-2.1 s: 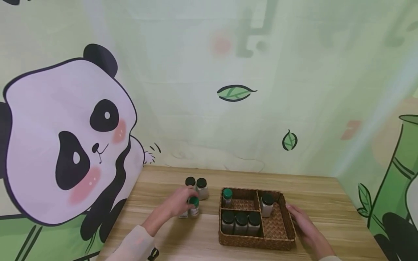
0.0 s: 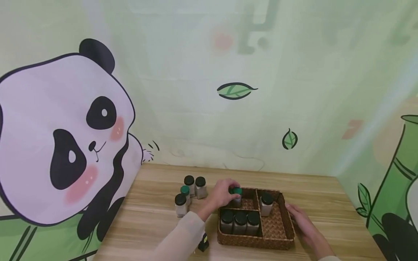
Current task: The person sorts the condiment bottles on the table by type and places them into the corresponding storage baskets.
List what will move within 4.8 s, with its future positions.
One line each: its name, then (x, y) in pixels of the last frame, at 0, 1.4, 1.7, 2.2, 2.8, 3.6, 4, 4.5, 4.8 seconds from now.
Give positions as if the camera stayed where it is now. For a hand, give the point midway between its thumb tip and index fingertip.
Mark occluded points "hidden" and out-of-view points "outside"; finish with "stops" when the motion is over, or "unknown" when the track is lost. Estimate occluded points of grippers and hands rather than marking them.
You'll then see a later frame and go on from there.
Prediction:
small green-capped spice bottle: (185, 194) (185, 194) (185, 194) (185, 194) (186, 194) (186, 194) (186, 194) (197, 192) (211, 190)
left hand: (236, 186) (232, 184) (216, 180) (190, 178) (186, 183) (188, 185) (189, 185) (197, 181) (210, 179)

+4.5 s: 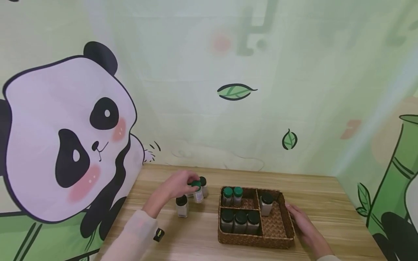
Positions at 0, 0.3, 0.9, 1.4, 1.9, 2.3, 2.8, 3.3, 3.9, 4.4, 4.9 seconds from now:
small green-capped spice bottle: (197, 191) (211, 189) (244, 191) (248, 191) (250, 196) stops
left hand: (198, 181) (211, 179) (241, 181) (246, 183) (247, 188) (246, 188) (246, 188) (245, 187) (226, 178) (194, 182) (185, 194)

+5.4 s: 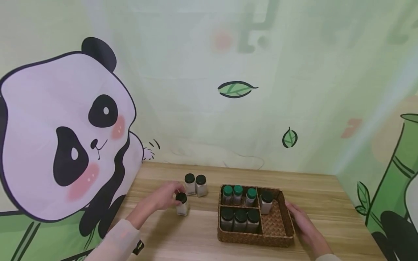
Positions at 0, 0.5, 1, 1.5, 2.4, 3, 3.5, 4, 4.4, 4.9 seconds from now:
black-capped jar of white seasoning: (182, 204) (181, 204) (181, 204) (182, 204) (221, 190) (262, 195) (279, 197) (280, 199) (279, 203) (278, 202)
left hand: (183, 194) (183, 194) (184, 194) (184, 195) (220, 180) (258, 183) (273, 186) (275, 187) (275, 192) (273, 193)

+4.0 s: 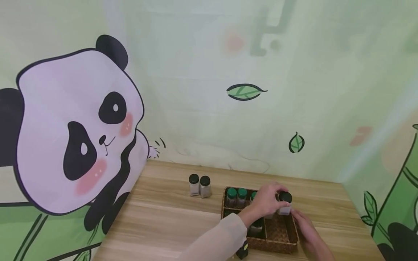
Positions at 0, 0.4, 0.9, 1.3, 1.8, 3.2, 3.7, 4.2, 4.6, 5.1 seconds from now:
black-capped jar of pale seasoning: (194, 185) (194, 185) (194, 185) (194, 185) (194, 185) (194, 185) (194, 186) (193, 187) (195, 188) (220, 195)
left hand: (280, 192) (279, 196) (278, 197) (276, 194) (249, 180) (195, 175) (195, 175) (195, 176) (197, 177) (221, 183)

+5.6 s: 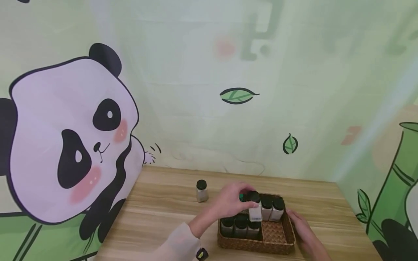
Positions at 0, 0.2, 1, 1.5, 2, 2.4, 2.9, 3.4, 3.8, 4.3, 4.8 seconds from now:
black-capped jar of pale seasoning: (255, 207) (263, 210) (269, 219) stops
left hand: (251, 192) (259, 195) (266, 207) (266, 209) (265, 210) (265, 210) (260, 207) (239, 186) (218, 175) (204, 177) (203, 180)

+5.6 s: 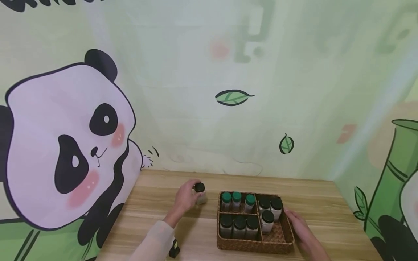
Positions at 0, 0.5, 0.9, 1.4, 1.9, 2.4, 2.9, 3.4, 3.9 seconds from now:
black-capped jar of grayish seasoning: (201, 193) (206, 187) (224, 186) (249, 194) (272, 203) (280, 208) (280, 216) (280, 220) (280, 220)
left hand: (201, 183) (207, 178) (222, 177) (246, 183) (266, 188) (275, 194) (277, 204) (276, 208) (275, 211)

